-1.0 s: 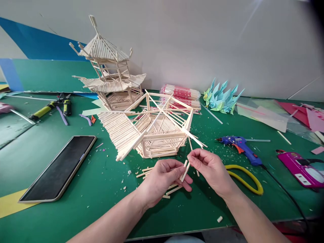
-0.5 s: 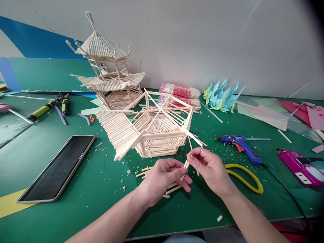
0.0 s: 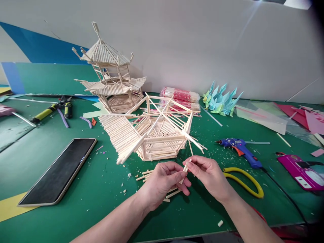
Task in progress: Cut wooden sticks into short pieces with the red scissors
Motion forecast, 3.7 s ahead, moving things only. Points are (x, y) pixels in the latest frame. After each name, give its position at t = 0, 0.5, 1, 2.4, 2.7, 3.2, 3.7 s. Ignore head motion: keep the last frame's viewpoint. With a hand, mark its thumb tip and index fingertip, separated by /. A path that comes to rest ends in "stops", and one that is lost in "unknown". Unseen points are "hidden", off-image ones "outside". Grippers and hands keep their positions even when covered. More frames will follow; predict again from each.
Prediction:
short wooden sticks: (184, 173) (183, 175) (183, 174) (188, 177) (190, 175) (191, 172) (191, 171)
left hand: (189, 172)/(187, 177) (189, 171)/(189, 178) (190, 171)/(190, 178) (195, 171)/(198, 179) (198, 169)/(200, 176) (199, 166)/(201, 173) (198, 165)/(200, 174)
right hand: (187, 163)/(185, 167) (185, 164)/(184, 169) (185, 164)/(183, 168) (188, 162)/(188, 171) (190, 160)/(190, 168) (192, 158)/(193, 167) (192, 157)/(193, 168)

